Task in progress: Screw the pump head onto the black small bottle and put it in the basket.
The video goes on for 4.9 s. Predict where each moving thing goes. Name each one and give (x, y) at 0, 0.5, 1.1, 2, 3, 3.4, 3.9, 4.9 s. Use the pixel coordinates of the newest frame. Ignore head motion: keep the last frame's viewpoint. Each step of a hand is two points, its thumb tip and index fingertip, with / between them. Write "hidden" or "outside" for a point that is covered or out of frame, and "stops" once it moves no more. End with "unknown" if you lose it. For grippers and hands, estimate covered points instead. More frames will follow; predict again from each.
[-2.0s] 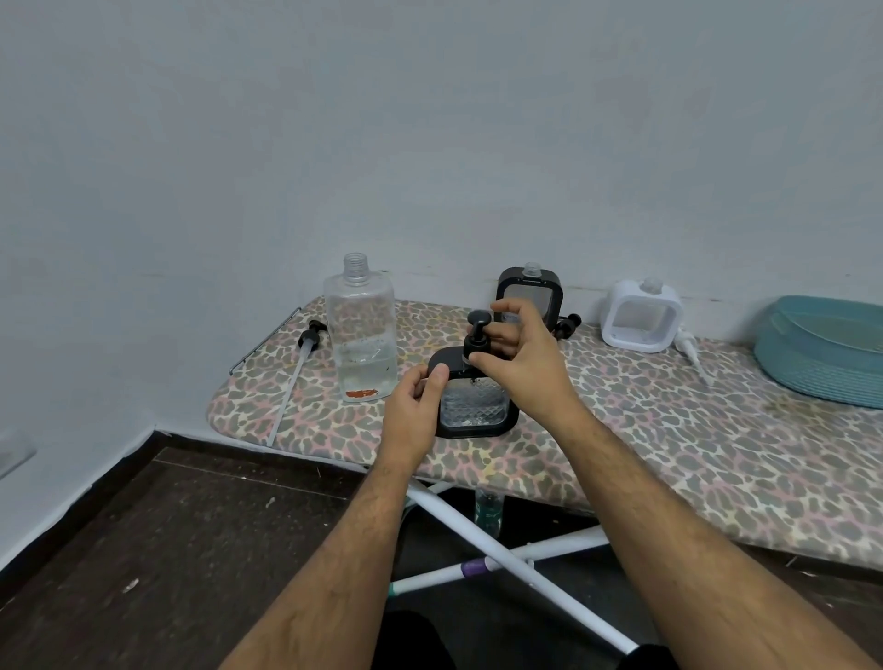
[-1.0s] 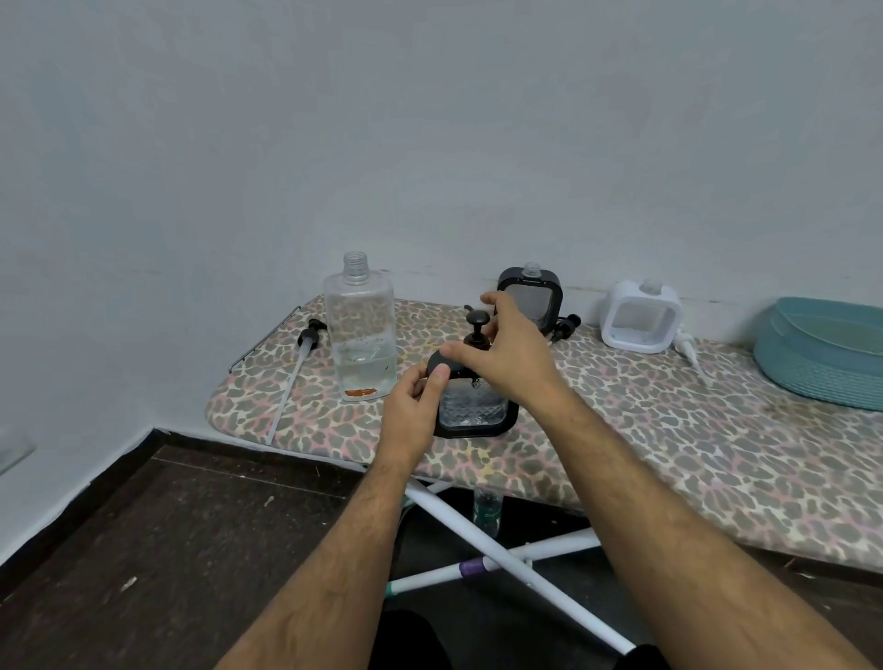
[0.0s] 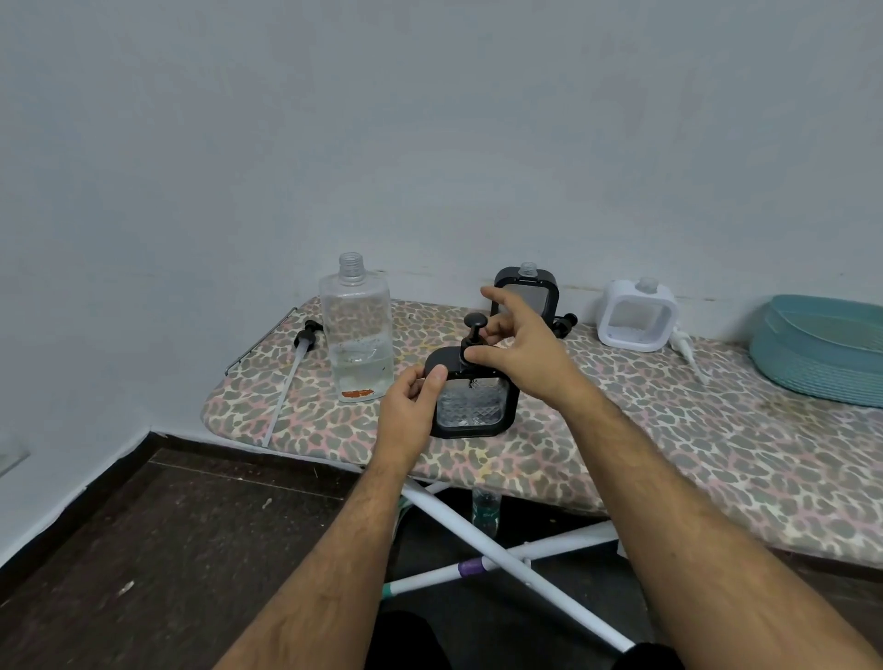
black square dispenser bottle: (470, 395) (470, 395) (470, 395) (466, 398) (469, 394) (473, 393) (565, 359) outside
black pump head: (475, 332) (471, 333) (473, 332) (475, 333) (473, 335) (476, 334) (581, 298) outside
left hand: (439, 368)/(444, 373) (439, 366)/(443, 374) (439, 367)/(443, 375) (441, 370)/(443, 384) (432, 386)/(419, 372) (435, 396)/(425, 366) (527, 351)/(521, 325) (829, 265)/(832, 262)
right hand: (466, 351)/(481, 290) (475, 355)/(469, 294) (470, 357)/(471, 298) (462, 355)/(485, 322) (500, 396)/(502, 358) (509, 400)/(505, 362) (605, 372)/(604, 334) outside

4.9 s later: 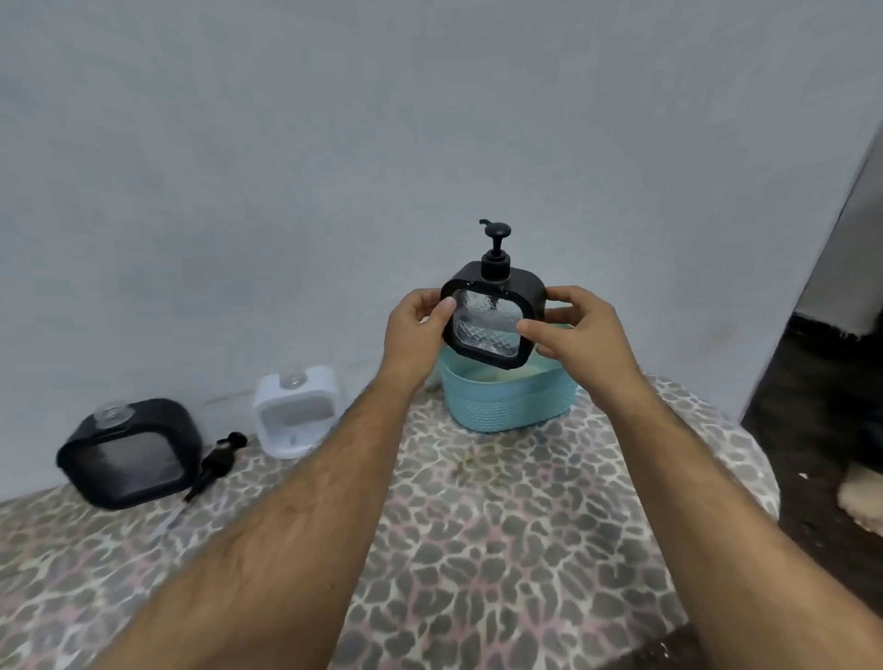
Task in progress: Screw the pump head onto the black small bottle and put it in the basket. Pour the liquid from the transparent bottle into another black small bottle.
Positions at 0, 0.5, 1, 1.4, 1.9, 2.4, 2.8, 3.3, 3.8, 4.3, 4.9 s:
black square dispenser bottle: (493, 316) (534, 326) (536, 348) (533, 356) (538, 360) (533, 353) (536, 345) stops
black pump head: (495, 250) (538, 269) (538, 298) (538, 308) stops
black square dispenser bottle: (132, 453) (132, 453) (132, 453) (132, 453) (132, 453) (132, 453) (132, 453) (132, 453) (132, 453) (132, 453) (151, 450)
left hand: (448, 303)/(451, 298) (509, 270)/(522, 300) (523, 313)/(518, 324) (529, 323)/(518, 336) (530, 329)/(516, 323) (530, 334)/(528, 325) (431, 436)/(414, 370) outside/(182, 535) outside outside (28, 471)/(35, 455)
right hand: (516, 324)/(534, 294) (538, 337)/(569, 317) (536, 362)/(568, 337) (540, 362)/(566, 345) (539, 362)/(564, 354) (535, 345)/(566, 325) (452, 397)/(492, 343) (168, 646)/(280, 478) outside/(97, 609) (1, 669)/(132, 521) (121, 471)/(175, 404)

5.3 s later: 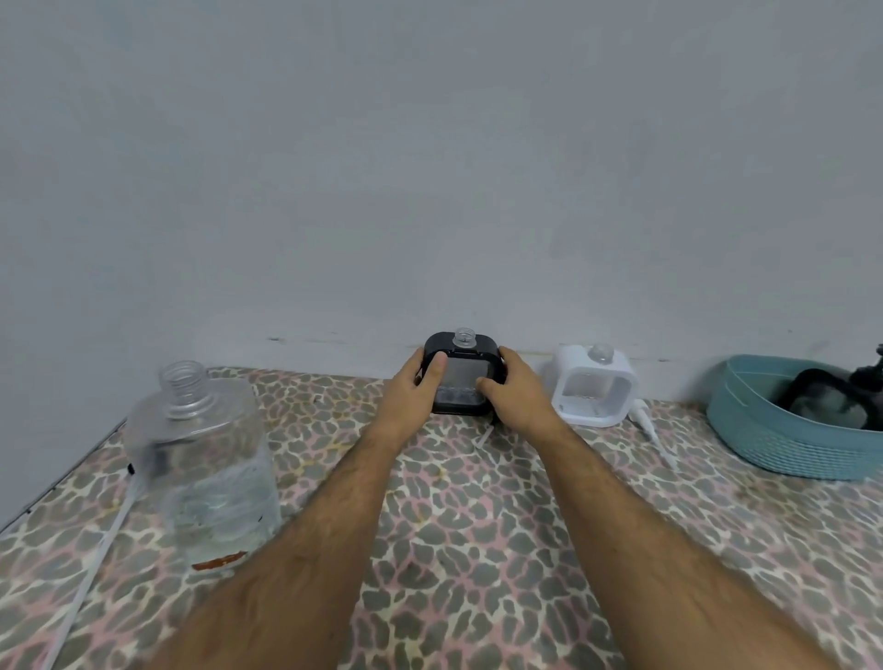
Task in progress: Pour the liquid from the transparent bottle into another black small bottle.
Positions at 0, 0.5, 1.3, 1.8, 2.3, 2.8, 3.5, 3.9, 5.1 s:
black square dispenser bottle: (462, 374) (471, 371) (469, 497) (468, 496) (473, 489) (472, 488) (468, 499) (482, 495) (486, 498)
large transparent bottle: (206, 470) (206, 470) (206, 470) (206, 470) (206, 470) (217, 471) (268, 482) (340, 476) (382, 491)
left hand: (441, 353)/(438, 343) (457, 351)/(450, 338) (460, 543)/(448, 485) (460, 558)/(414, 477) (213, 537)/(128, 516) (232, 504)/(175, 447) (292, 515)/(236, 448) (354, 525)/(302, 435) (383, 526)/(385, 421)
right hand: (482, 381)/(486, 352) (502, 380)/(504, 346) (516, 530)/(528, 474) (481, 556)/(525, 462) (477, 566)/(525, 480) (480, 567)/(522, 491) (482, 570)/(515, 482) (479, 559)/(523, 533) (490, 556)/(525, 483)

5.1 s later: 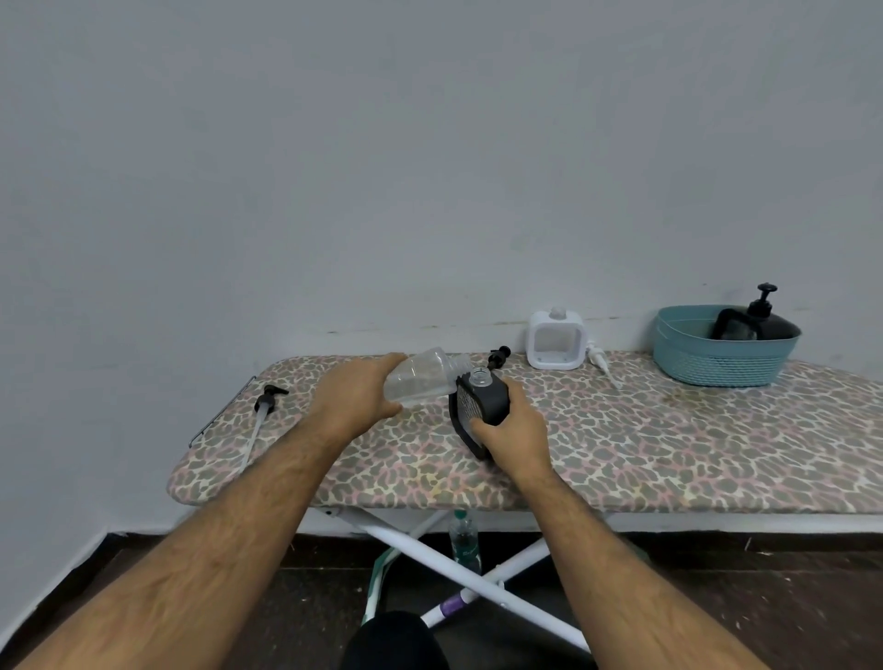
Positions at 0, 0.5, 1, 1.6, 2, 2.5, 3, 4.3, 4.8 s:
large transparent bottle: (404, 381) (407, 377) (408, 371) (407, 366) stops
left hand: (406, 398)/(403, 343) (402, 394)/(408, 345) (397, 388)/(411, 340) (393, 381)/(412, 335) (390, 376)/(414, 334) stops

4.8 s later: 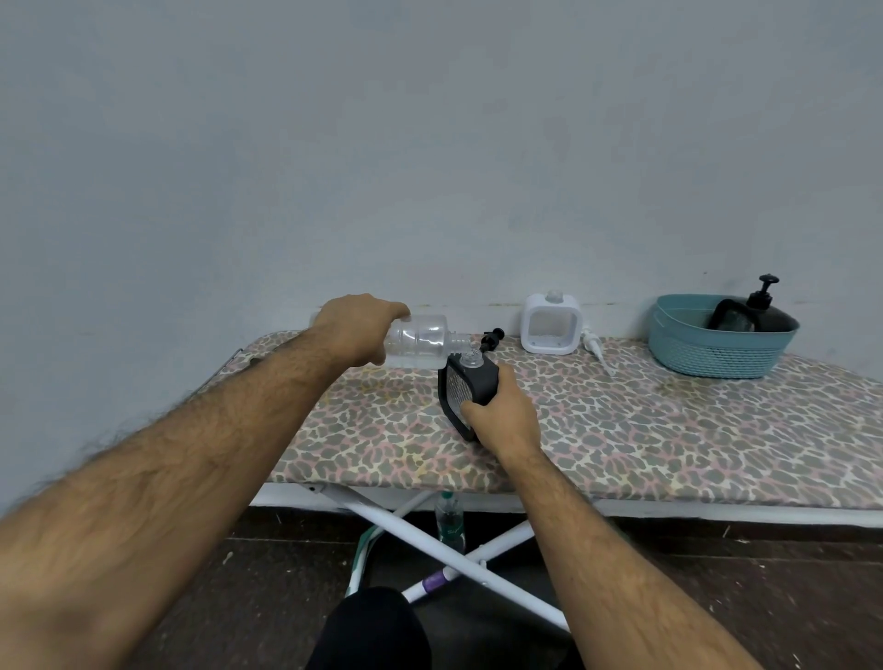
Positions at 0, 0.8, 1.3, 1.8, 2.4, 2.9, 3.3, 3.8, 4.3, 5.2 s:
large transparent bottle: (396, 341) (397, 340) (398, 340) (398, 339) (398, 337) (398, 336) (398, 336) (395, 344) (386, 359) (298, 358)
left hand: (378, 350)/(404, 308) (378, 350)/(405, 306) (378, 349)/(405, 305) (378, 347)/(406, 303) (376, 345)/(405, 302) (376, 345)/(405, 303) (376, 344)/(407, 303) (379, 357)/(402, 313) (389, 378)/(381, 332) (304, 370)/(280, 339)

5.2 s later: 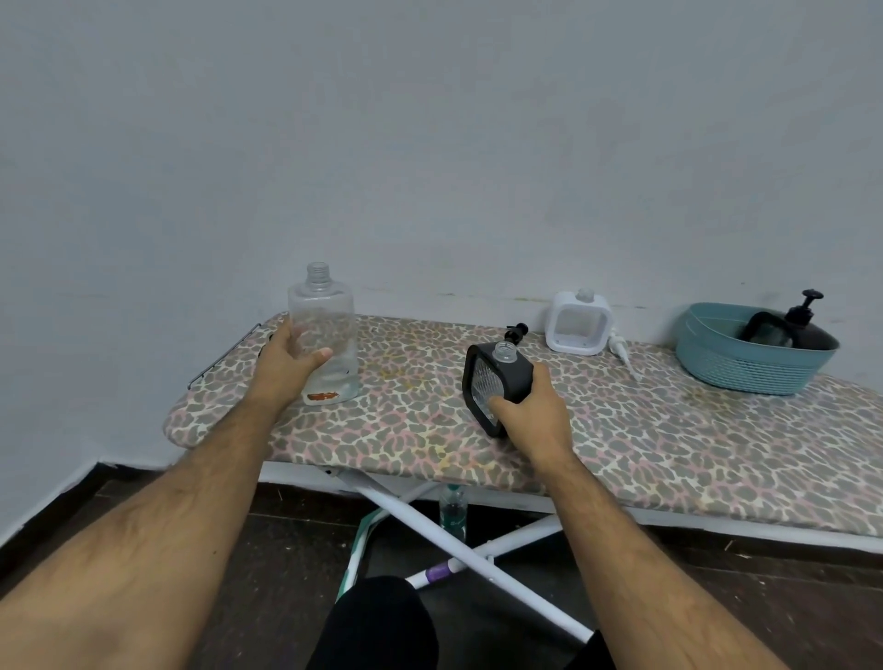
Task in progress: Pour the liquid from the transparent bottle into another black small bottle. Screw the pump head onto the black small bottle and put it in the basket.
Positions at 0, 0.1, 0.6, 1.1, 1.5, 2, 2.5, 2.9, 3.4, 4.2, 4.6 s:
black square dispenser bottle: (497, 387) (496, 388) (494, 387) (489, 390) (474, 388) stops
black pump head: (515, 334) (515, 334) (515, 334) (515, 334) (515, 334) (515, 334) (511, 335) (509, 337) (514, 328) (524, 249) (493, 286)
left hand: (330, 351)/(306, 317) (329, 353)/(308, 322) (370, 376)/(354, 366) (455, 368)/(441, 345) (445, 362)/(442, 348) (442, 365)/(447, 359) (436, 351)/(450, 362) (438, 360)/(449, 371) stops
right hand: (495, 401)/(514, 376) (496, 401)/(515, 377) (494, 401)/(513, 372) (500, 410)/(503, 354) (490, 408)/(486, 344) (501, 397)/(488, 361) (516, 329)/(519, 348) (507, 321)/(510, 345) (510, 329)/(513, 340) (520, 257)/(521, 244) (490, 298)/(488, 281)

